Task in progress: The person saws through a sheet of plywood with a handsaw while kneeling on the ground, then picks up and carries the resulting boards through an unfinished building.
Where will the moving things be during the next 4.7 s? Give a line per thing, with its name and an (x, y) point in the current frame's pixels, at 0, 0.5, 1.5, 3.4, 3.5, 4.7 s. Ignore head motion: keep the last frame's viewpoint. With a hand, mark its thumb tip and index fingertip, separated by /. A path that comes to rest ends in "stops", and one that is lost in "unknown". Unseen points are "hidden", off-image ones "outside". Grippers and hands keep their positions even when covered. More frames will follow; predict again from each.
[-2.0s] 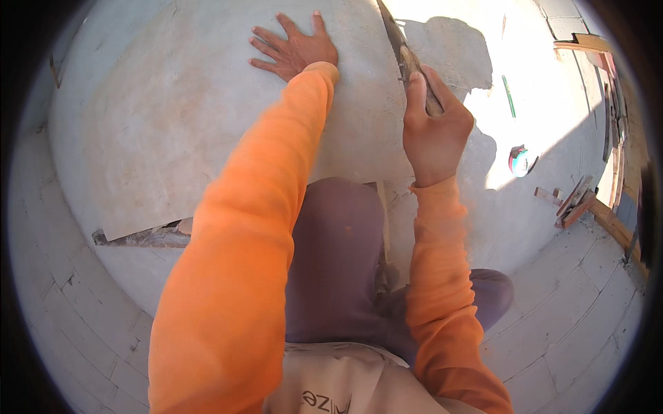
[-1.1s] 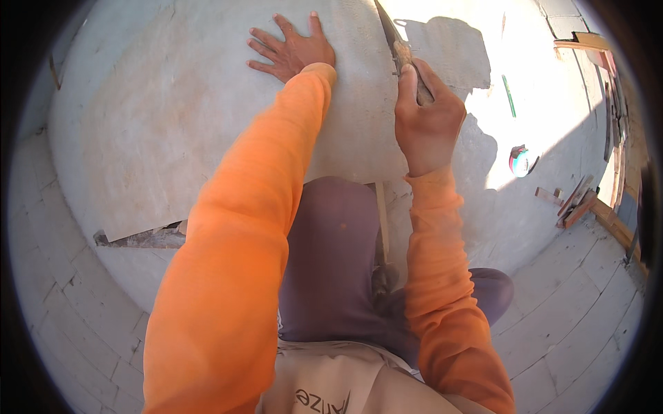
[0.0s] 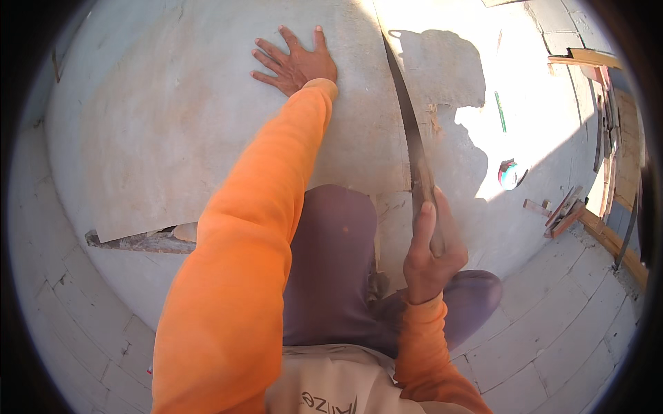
handsaw with wooden handle: (414, 145) (414, 156) (419, 185) (400, 91) (403, 90) (412, 194)
right hand: (428, 206)/(439, 187) (431, 218)/(439, 199) (424, 260)/(437, 241) (414, 135)/(422, 119) (415, 135)/(424, 119) (421, 268)/(432, 252)

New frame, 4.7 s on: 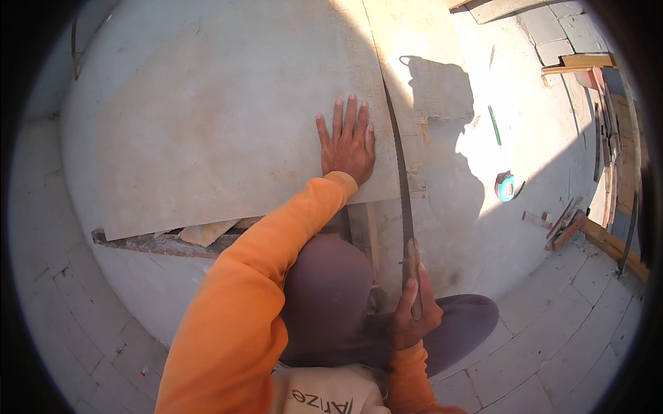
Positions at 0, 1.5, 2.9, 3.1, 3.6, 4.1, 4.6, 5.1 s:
handsaw with wooden handle: (406, 202) (403, 121) (408, 122) (408, 122) (401, 116) (416, 202) (424, 204) (415, 204)
wooden support beam: (368, 236) (368, 236) (363, 219) (367, 207) hidden hidden hidden hidden
left hand: (371, 130)/(363, 104) (374, 206)/(372, 160) (380, 194)/(380, 154) (376, 181)/(373, 143) (367, 102)/(336, 86) (370, 106)/(347, 90) (372, 108)/(349, 92) (367, 105)/(343, 91)
right hand: (414, 268)/(424, 252) (414, 152)/(423, 138) (350, 228)/(372, 208) (369, 223)/(397, 211) (409, 151)/(425, 134) (424, 284)/(433, 266) (435, 281)/(445, 261) (432, 273)/(439, 253)

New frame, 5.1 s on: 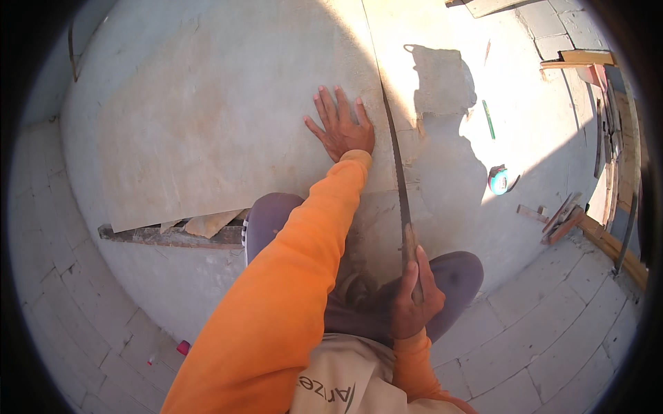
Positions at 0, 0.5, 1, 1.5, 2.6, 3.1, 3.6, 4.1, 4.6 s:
handsaw with wooden handle: (403, 197) (397, 173) (400, 157) (409, 122) (401, 183) (399, 193) (403, 209) (404, 214) (407, 209)
right hand: (414, 262)/(422, 244) (408, 233)/(414, 215) (410, 202)/(416, 183) (417, 154)/(423, 140) (409, 239)/(416, 222) (408, 263)/(416, 248) (410, 277)/(418, 262) (413, 281)/(422, 265) (414, 276)/(424, 261)

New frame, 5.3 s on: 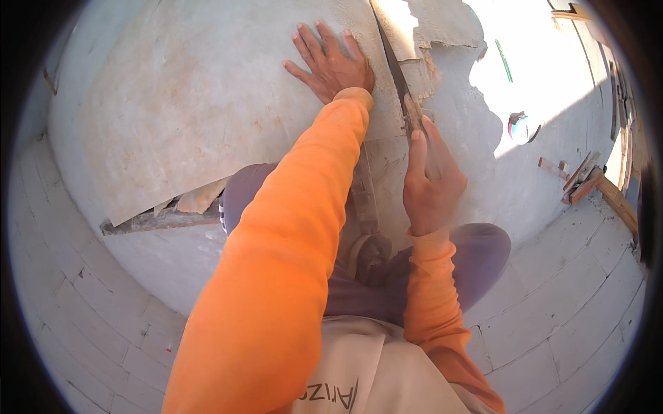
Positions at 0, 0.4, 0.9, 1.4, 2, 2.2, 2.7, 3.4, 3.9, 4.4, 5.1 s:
handsaw with wooden handle: (404, 93) (408, 85) (410, 87) (405, 93) (407, 154) (404, 155) (403, 133) (402, 162) (408, 176) (410, 185) (411, 132)
left hand: (348, 39)/(319, 27) (346, 36)/(319, 21) (344, 36)/(319, 22) (341, 36)/(316, 22) (325, 41)/(302, 27) (326, 39)/(301, 25) (332, 36)/(306, 22) (324, 37)/(299, 24) (326, 35)/(301, 22) (325, 36)/(301, 22) (345, 33)/(321, 18)
right hand: (417, 143)/(425, 122) (421, 144)/(431, 122) (425, 128)/(435, 107) (424, 142)/(432, 119) (423, 242)/(435, 222) (416, 238)/(427, 218) (413, 202)/(425, 180) (417, 251)/(429, 231) (420, 281)/(432, 261) (423, 292)/(437, 273) (416, 195)/(428, 174)

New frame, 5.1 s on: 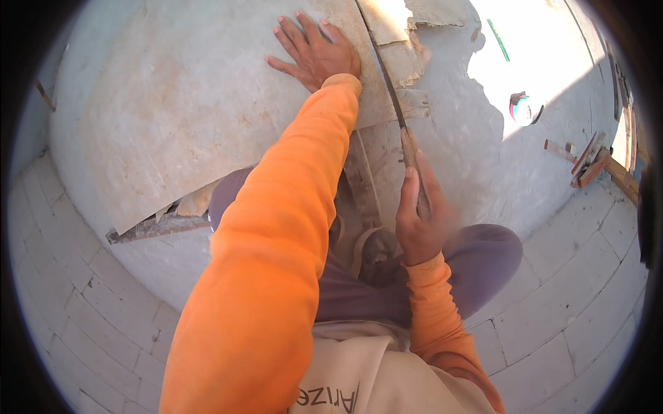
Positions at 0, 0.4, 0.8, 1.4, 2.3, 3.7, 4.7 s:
handsaw with wooden handle: (399, 114) (394, 150) (407, 179) (393, 117) (396, 133) (382, 92) (397, 142)
left hand: (322, 24)/(298, 12) (304, 27)/(278, 17) (308, 27)/(282, 16) (318, 29)/(290, 19) (315, 28)/(286, 19) (339, 58)/(317, 36) (340, 65)/(319, 38)
right hand: (411, 180)/(422, 156) (414, 233)/(426, 211) (423, 278)/(435, 260) (409, 178)/(418, 154) (413, 203)/(422, 183) (399, 142)/(406, 117) (418, 237)/(424, 223)

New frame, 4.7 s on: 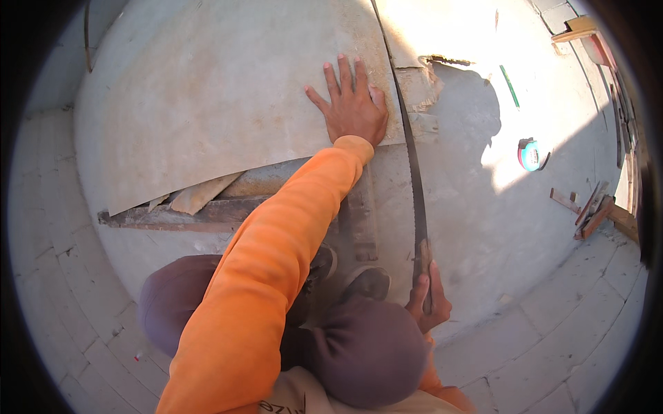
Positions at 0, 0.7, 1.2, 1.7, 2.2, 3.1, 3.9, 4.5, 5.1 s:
handsaw with wooden handle: (414, 171) (407, 140) (406, 157) (405, 168) (404, 171) (411, 181) (411, 197) (424, 184) (475, 207)
right hand: (423, 275)/(431, 260) (415, 199)/(425, 181) (414, 220)/(424, 204) (413, 244)/(423, 228) (413, 264)/(423, 249) (417, 231)/(429, 216) (414, 255)/(427, 239) (424, 257)/(437, 241) (432, 260)/(455, 250)

